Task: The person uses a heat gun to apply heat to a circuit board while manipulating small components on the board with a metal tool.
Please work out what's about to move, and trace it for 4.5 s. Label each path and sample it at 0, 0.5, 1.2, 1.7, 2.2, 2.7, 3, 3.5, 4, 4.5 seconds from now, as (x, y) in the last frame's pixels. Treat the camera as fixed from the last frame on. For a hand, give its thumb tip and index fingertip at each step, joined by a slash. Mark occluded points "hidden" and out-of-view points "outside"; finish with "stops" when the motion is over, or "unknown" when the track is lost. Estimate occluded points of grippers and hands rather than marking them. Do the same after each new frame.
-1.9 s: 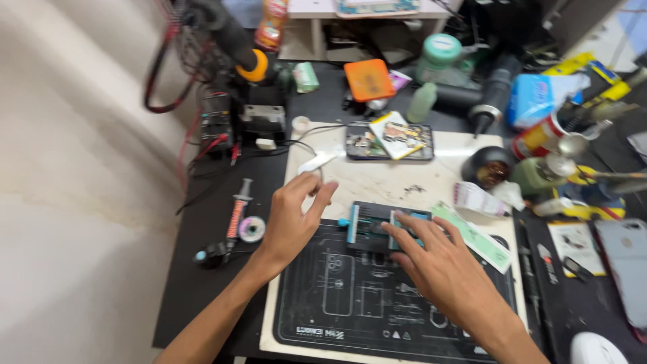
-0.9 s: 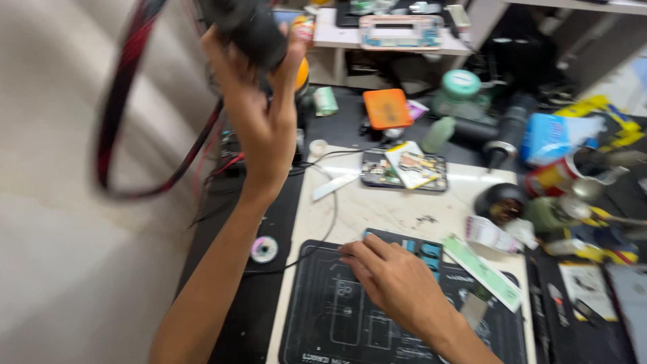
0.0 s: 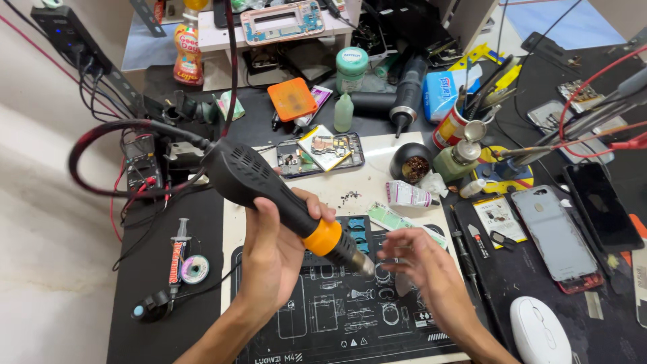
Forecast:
black and orange heat gun: (278, 202) (282, 198) (286, 186) (277, 187) (270, 190) (279, 198) (283, 200) (287, 204) (284, 208) (278, 212)
metal tweezers: hidden hidden hidden (472, 86) (498, 70) (454, 196) (460, 201) (457, 204) (451, 208) (422, 230)
left hand: (257, 201)/(284, 170) (259, 190)/(296, 173) (282, 187)/(302, 168) (274, 184)/(293, 165) (265, 190)/(286, 169) (276, 197)/(293, 178) (282, 201)/(299, 179) (286, 203)/(300, 185) (285, 204)/(297, 185) (291, 215)/(295, 191)
right hand: (419, 233)/(387, 235) (421, 214)/(418, 254) (471, 78)/(479, 74) (475, 81)/(482, 77) (513, 57)/(521, 60) (465, 193)/(472, 188) (468, 202)/(474, 198) (464, 202)/(474, 195) (449, 209)/(459, 188) (418, 240)/(416, 225)

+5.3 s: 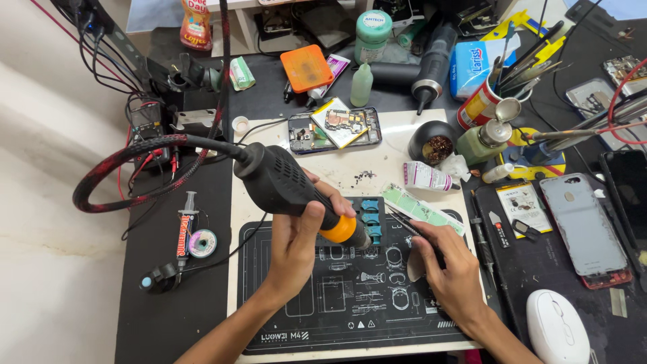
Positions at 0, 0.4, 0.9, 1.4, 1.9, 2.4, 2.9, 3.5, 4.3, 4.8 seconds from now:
metal tweezers: (414, 231) (410, 231) (409, 234) (405, 243) (402, 243) stops
left hand: (316, 203)/(320, 182) (310, 205)/(316, 182) (313, 211)/(320, 186) (313, 209)/(319, 184) (313, 210)/(322, 184) (316, 213)/(322, 185) (315, 215)/(319, 185) (317, 216)/(323, 188) (311, 214)/(320, 187) (317, 215)/(325, 190)
right hand: (416, 241)/(415, 222) (420, 239)/(411, 228) (419, 238)/(413, 235) (411, 247)/(416, 245) (405, 248)/(412, 244) (404, 249)/(411, 245) (403, 251)/(411, 244) stops

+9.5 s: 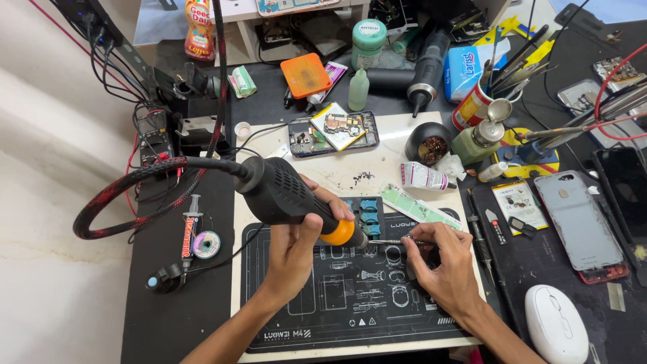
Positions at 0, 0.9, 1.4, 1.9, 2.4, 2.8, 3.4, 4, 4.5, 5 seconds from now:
black and orange heat gun: (299, 202) (302, 201) (304, 201) (304, 199) (321, 203) (361, 216) (382, 219) (379, 224) (345, 218) (303, 205)
metal tweezers: (401, 242) (399, 242) (399, 243) (402, 242) (459, 258) (566, 354) outside outside outside (413, 219)
white computer mouse: (556, 324) (556, 324) (556, 324) (556, 324) (556, 324) (557, 328) (560, 332) (554, 338) (552, 336) (540, 312)
left hand: (315, 214)/(317, 186) (318, 213)/(319, 188) (320, 213)/(325, 188) (320, 211)/(321, 187) (337, 219)/(340, 193) (379, 234)/(380, 206) (402, 238)/(402, 208) (398, 243)/(400, 214) (363, 236)/(367, 206) (323, 217)/(324, 193)
right hand: (404, 245)/(413, 236) (403, 244)/(413, 236) (403, 247)/(413, 237) (405, 245)/(413, 239) (463, 272)/(469, 259) (550, 318)/(573, 297) (520, 336)/(548, 307) (515, 342)/(542, 311) (512, 326)/(536, 308) (421, 228)/(419, 220)

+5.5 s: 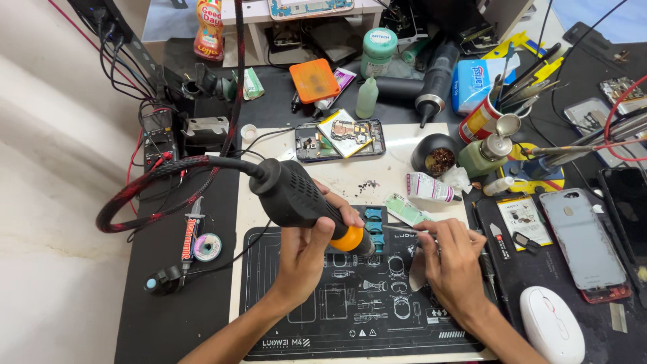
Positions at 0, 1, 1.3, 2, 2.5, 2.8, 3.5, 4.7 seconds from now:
metal tweezers: (417, 232) (401, 251) stops
right hand: (420, 236)/(420, 228) (407, 251)/(409, 248) (405, 251)/(409, 250) (404, 252)/(409, 250) (405, 253)/(408, 250) (405, 251)/(409, 249) (405, 252)/(409, 249) (402, 251)/(419, 246)

